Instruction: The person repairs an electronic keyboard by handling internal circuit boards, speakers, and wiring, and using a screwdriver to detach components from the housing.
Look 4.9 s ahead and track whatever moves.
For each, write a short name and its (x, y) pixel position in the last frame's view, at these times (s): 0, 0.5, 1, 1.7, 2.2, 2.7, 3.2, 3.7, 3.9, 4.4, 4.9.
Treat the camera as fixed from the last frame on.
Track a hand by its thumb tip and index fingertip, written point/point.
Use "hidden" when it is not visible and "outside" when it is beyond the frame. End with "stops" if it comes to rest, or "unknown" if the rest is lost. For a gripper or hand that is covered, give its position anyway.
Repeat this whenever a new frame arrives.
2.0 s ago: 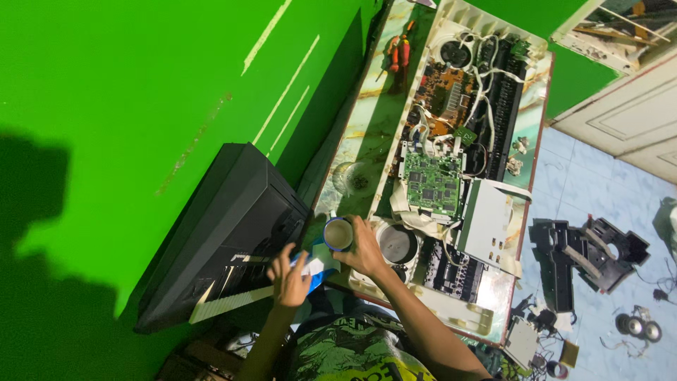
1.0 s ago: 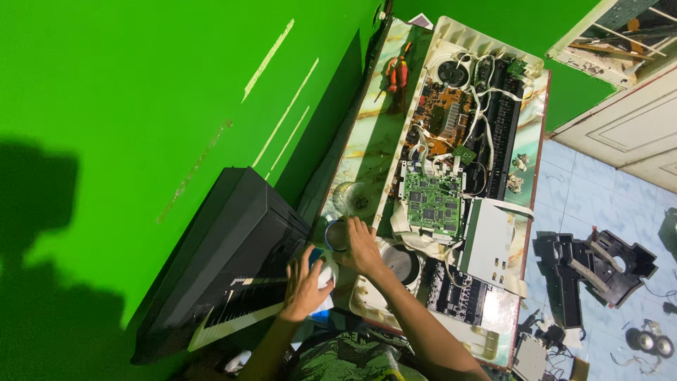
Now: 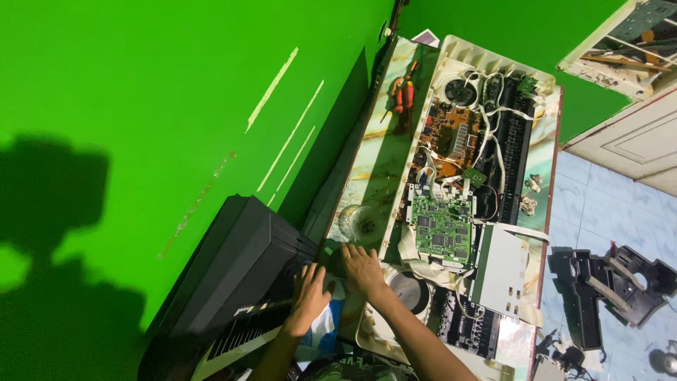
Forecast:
blue-rimmed mug: (336, 259) (335, 257) (346, 285) stops
blue tissue pack: (323, 319) (321, 321) (322, 342) stops
left hand: (327, 291)/(322, 267) (320, 286)/(320, 270) (327, 280)/(320, 264) (338, 292)/(332, 274) (358, 320)/(349, 293) (404, 365)/(403, 339) outside outside outside outside outside
right hand: (353, 276)/(346, 243) (349, 271)/(340, 241) (334, 281)/(338, 240) (349, 299)/(360, 269) (361, 327)/(371, 298) (404, 363)/(422, 341) outside outside outside outside outside

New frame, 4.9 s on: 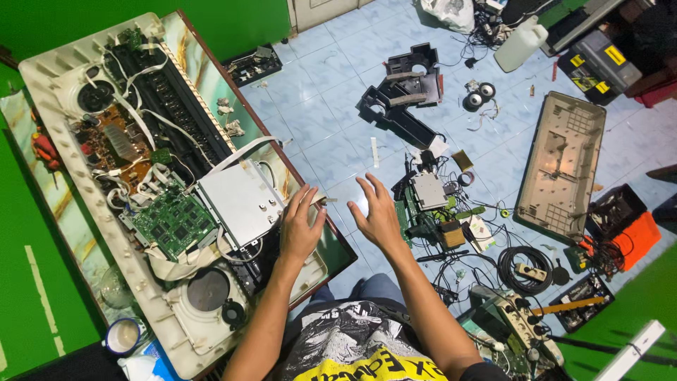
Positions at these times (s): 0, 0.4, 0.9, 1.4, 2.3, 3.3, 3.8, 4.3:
left hand: (324, 210)/(315, 187) (359, 135)/(348, 114) (388, 28)/(376, 8) outside outside outside outside outside
right hand: (350, 204)/(359, 178) (378, 126)/(383, 97) (407, 14)/outside outside outside outside outside outside

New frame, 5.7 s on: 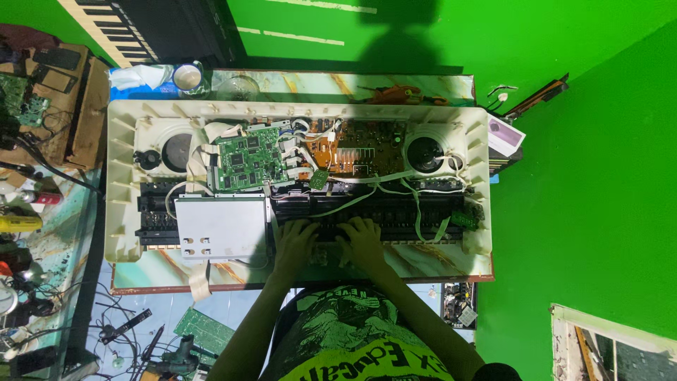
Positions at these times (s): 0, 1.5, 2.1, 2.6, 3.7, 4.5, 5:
opened white electronic keyboard with circuit boards: (299, 180) (297, 182) (298, 183) (299, 185) (304, 185) (285, 195) (285, 195)
left hand: (316, 236)/(317, 224) (315, 237)/(318, 225) (316, 237)/(318, 225) (317, 236)/(319, 225) (322, 235)/(323, 223) (353, 227)/(351, 217) (367, 221)/(366, 210)
right hand: (338, 240)/(339, 224) (335, 237)/(339, 227) (335, 237)/(341, 228) (335, 237)/(341, 228) (340, 237)/(344, 225) (372, 235)/(370, 223) (387, 232)/(386, 220)

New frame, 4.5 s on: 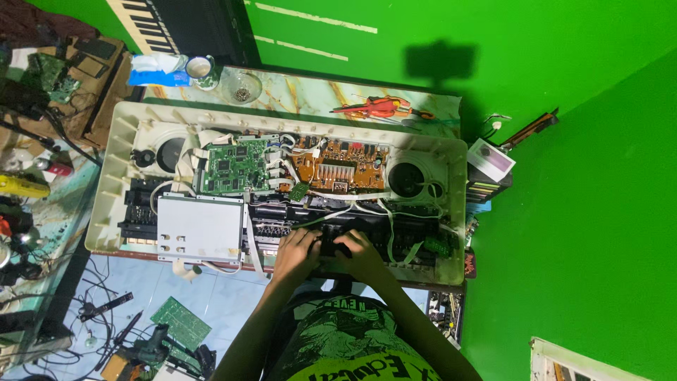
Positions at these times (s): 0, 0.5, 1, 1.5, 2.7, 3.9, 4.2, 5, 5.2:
red-handled screwdriver: hidden hidden (368, 113) (368, 113) (367, 109) (340, 228) (342, 262) hidden hidden
left hand: (318, 244)/(318, 234) (332, 239)/(332, 229) (339, 176)/(342, 166) (356, 95)/(358, 89) (352, 97)/(361, 98) (332, 232)/(334, 222) (334, 257)/(335, 250) (318, 254)/(318, 245) (293, 233)/(292, 223)
right hand: (337, 254)/(336, 242) (349, 253)/(349, 241) (357, 199)/(358, 186) (378, 118)/(374, 106) (377, 92)/(377, 86) (353, 241)/(348, 226) (352, 264)/(347, 250) (338, 256)/(337, 245) (318, 234)/(316, 223)

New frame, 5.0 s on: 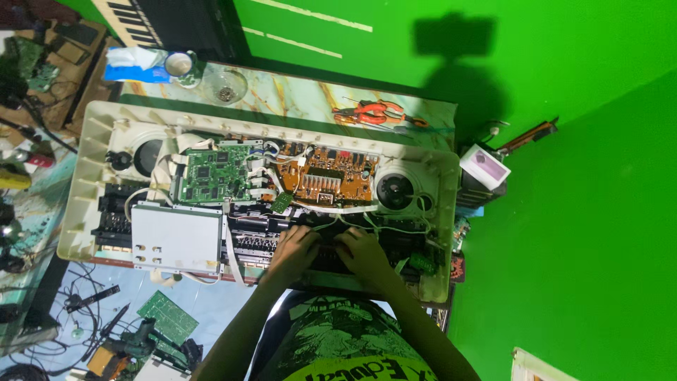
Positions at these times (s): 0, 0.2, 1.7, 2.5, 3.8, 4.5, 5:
clear bowl of screws: (225, 87) (225, 87) (254, 76) (258, 86) (290, 149) (291, 182) (291, 196)
left hand: (316, 247)/(318, 238) (292, 224)/(292, 213) (220, 58)/(218, 59) (229, 68)/(227, 62) (243, 131)/(241, 120) (247, 165)/(246, 152) (251, 176)/(252, 164)
right hand: (338, 250)/(337, 238) (318, 225)/(317, 214) (246, 49)/(246, 29) (255, 67)/(253, 63) (296, 142)/(292, 133) (293, 172)/(295, 163) (287, 180)/(292, 174)

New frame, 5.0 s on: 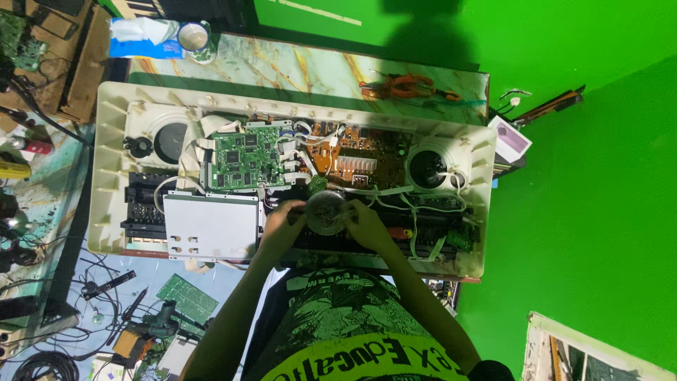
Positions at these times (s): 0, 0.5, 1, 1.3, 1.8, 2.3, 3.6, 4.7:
clear bowl of screws: (326, 213) (323, 229) (333, 235) (344, 233) (351, 231) (362, 236) (355, 222) (331, 232)
left hand: (305, 217)/(303, 203) (303, 232)/(300, 220) (316, 237)/(313, 225) (325, 237)/(323, 224) (332, 235)/(330, 225) (343, 242)/(343, 231) (337, 227)/(334, 217) (314, 235)/(311, 225)
right hand: (342, 219)/(344, 209) (340, 234)/(340, 223) (352, 239)/(352, 229) (359, 238)/(361, 226) (367, 237)/(373, 216) (376, 243)/(382, 222) (367, 226)/(371, 211) (344, 233)/(347, 217)

